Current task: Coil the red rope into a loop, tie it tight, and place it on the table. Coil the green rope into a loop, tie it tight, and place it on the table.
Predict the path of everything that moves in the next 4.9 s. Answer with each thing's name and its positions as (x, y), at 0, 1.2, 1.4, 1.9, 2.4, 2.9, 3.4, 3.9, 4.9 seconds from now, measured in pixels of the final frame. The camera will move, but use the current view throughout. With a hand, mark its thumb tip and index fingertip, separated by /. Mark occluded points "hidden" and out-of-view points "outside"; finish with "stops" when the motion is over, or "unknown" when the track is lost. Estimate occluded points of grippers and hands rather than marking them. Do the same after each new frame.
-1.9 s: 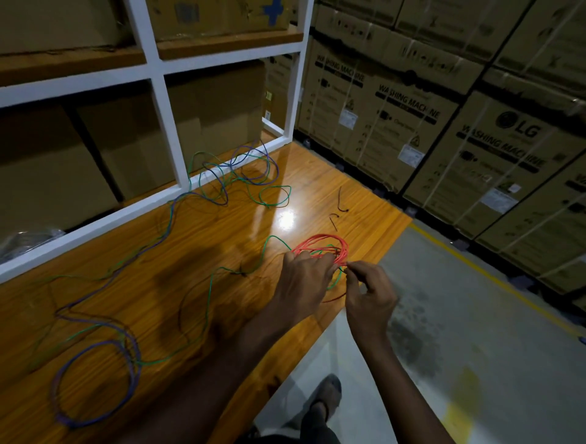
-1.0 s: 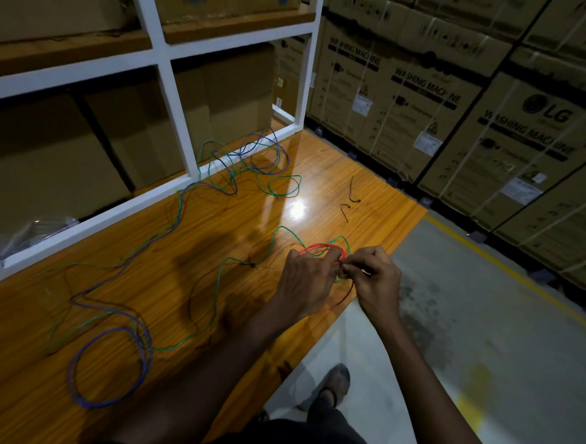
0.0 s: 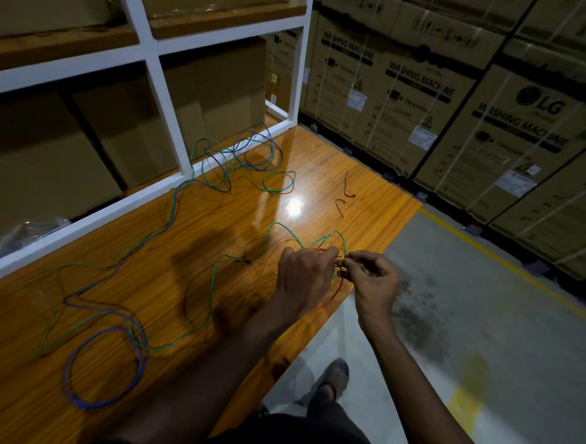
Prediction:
red rope: (330, 258) (331, 261) (329, 256) (331, 249) (357, 233) (370, 180) (357, 143) (327, 152) (324, 156)
left hand: (331, 259)/(329, 262) (342, 262)/(338, 260) (346, 262)/(339, 256) (344, 258)/(343, 255) (356, 233)/(350, 229) (376, 188)/(375, 183) (360, 149)/(349, 153) (326, 176)/(325, 171) (204, 250)/(195, 235)
right hand: (347, 260)/(350, 255) (348, 265)/(349, 263) (349, 262)/(351, 261) (373, 249)/(376, 247) (367, 230)/(366, 232) (389, 185)/(391, 183) (370, 156)/(371, 154) (348, 171)/(341, 168) (257, 221)/(248, 215)

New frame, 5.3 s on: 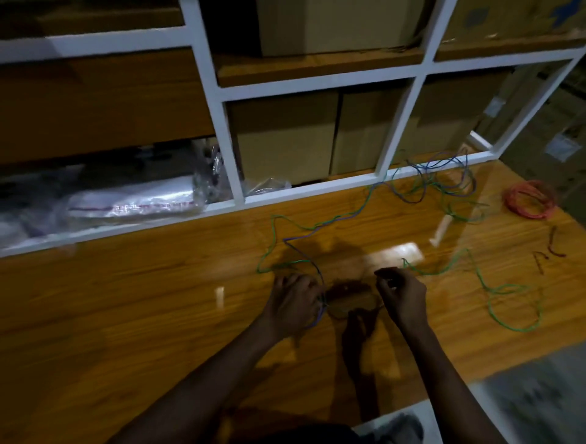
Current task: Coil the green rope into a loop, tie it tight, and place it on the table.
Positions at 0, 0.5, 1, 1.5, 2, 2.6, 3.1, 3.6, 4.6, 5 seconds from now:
green rope: (440, 270) (440, 270) (430, 278) (476, 207) (481, 202) (542, 146) (529, 101) (585, 138) (483, 106) (504, 92)
left hand: (320, 305)/(322, 295) (360, 304)/(353, 285) (402, 279)/(399, 272) (456, 229)/(450, 231) (475, 196)/(473, 191) (535, 132)/(525, 142) (541, 54)/(576, 51) outside (515, 61)/(541, 64) (504, 64)/(517, 65)
right hand: (378, 280)/(375, 275) (373, 276)/(368, 261) (463, 289)/(456, 282) (508, 224)/(502, 221) (491, 197)/(487, 199) (579, 174)/(577, 163) (544, 171)/(562, 176) outside (555, 163)/(537, 167) (561, 156)/(530, 147)

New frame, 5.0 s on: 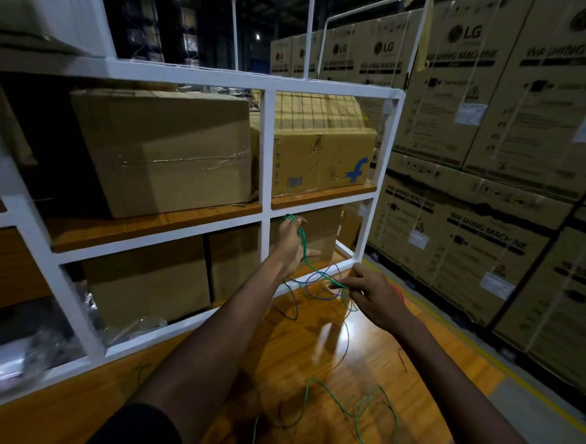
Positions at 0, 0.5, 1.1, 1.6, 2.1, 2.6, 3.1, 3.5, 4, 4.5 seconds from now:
green rope: (302, 242) (294, 249) (316, 271) (318, 280) (263, 226) (276, 248) (296, 258) (294, 247) (267, 235) (274, 244)
left hand: (301, 221)/(307, 222) (298, 227)/(305, 227) (325, 256)/(326, 271) (318, 256)/(317, 271) (244, 208)/(244, 220) (277, 226)/(286, 226) (299, 252)/(299, 265) (282, 233)/(271, 246) (250, 220)/(246, 236) (263, 234)/(268, 243)
right hand: (350, 286)/(331, 280) (376, 261)/(382, 259) (386, 245)/(379, 255) (370, 243)/(371, 265) (391, 282)/(396, 285) (322, 272)/(317, 272) (346, 249)/(336, 241) (348, 263)/(356, 271) (362, 286)/(370, 291) (368, 264)/(371, 274)

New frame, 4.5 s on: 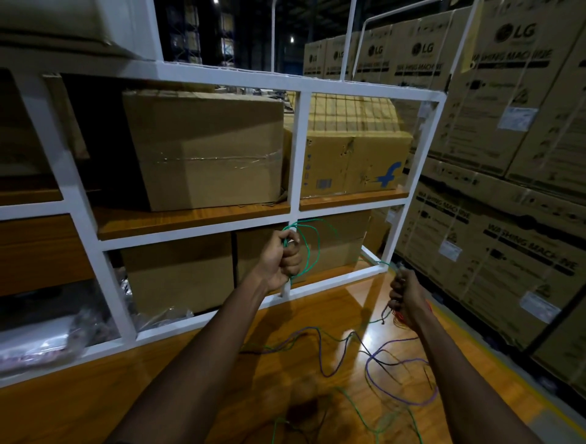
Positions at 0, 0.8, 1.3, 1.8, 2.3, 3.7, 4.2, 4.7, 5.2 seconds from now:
green rope: (301, 245) (298, 242) (311, 250) (327, 262) (293, 248) (279, 231) (299, 243) (320, 252) (295, 223)
left hand: (291, 235)/(296, 243) (294, 218)/(309, 212) (314, 223)/(318, 206) (332, 253)/(341, 274) (289, 229)/(280, 247) (276, 209)/(267, 199) (309, 227)/(302, 206) (337, 267)/(327, 275) (292, 204)/(283, 220)
right hand: (396, 272)/(400, 283) (348, 290)/(326, 290) (357, 272)/(351, 269) (371, 246)/(380, 270) (392, 275)/(397, 288) (392, 267)/(391, 289) (345, 297)/(344, 305) (385, 247)/(386, 262) (399, 271)/(412, 282)

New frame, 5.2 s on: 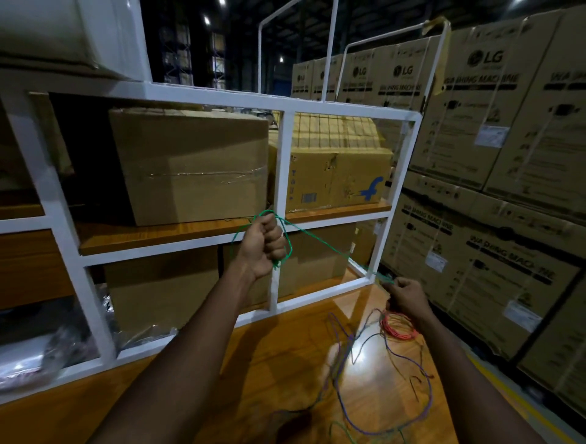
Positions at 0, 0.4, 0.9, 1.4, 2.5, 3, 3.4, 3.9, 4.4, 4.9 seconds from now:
green rope: (279, 236) (282, 254) (271, 254) (278, 256) (296, 287) (276, 263) (282, 251) (274, 252) (289, 267) (292, 279)
left hand: (276, 218)/(267, 234) (280, 230)/(282, 237) (268, 228)/(274, 214) (281, 234)/(286, 218) (305, 282)/(298, 295) (276, 247)/(267, 259) (282, 230)/(283, 209) (279, 232)/(277, 212) (300, 255)/(292, 229) (312, 281)/(312, 245)
right hand: (381, 282)/(393, 293) (373, 277)/(373, 281) (327, 317)/(303, 312) (320, 291)/(311, 284) (355, 254)/(353, 265) (373, 292)/(377, 299) (325, 303)/(332, 310) (341, 315)/(343, 319) (339, 280)/(343, 281) (361, 261)/(361, 276)

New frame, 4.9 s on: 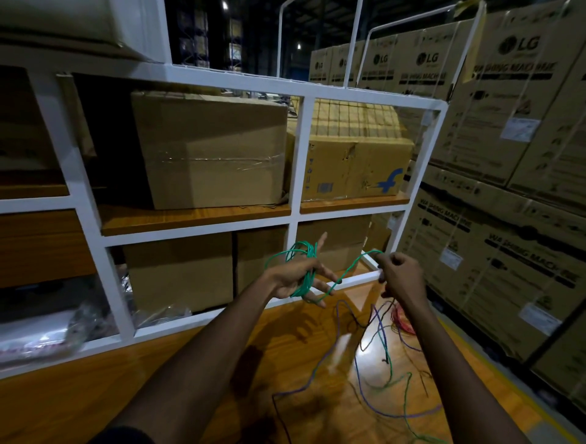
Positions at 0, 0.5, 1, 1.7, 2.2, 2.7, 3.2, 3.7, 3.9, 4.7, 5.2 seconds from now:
green rope: (307, 267) (311, 269) (287, 247) (290, 248) (297, 265) (298, 271) (307, 274) (284, 244) (283, 241) (288, 266) (292, 260)
left hand: (327, 271)/(328, 234) (329, 266)/(335, 283) (288, 227)/(292, 241) (293, 225)/(285, 206) (316, 250)/(319, 230) (315, 264)/(329, 264) (311, 260)/(312, 278) (284, 217)/(293, 211) (281, 209)/(308, 219) (307, 252)/(307, 238) (312, 255)/(325, 266)
right hand: (377, 253)/(377, 268) (374, 246)/(380, 273) (378, 287)/(386, 302) (334, 286)/(328, 283) (362, 256)/(371, 267) (368, 246)/(379, 274) (369, 264)/(371, 272) (344, 285)/(356, 300) (333, 292)/(321, 286) (356, 247)/(365, 257) (360, 248)/(378, 272)

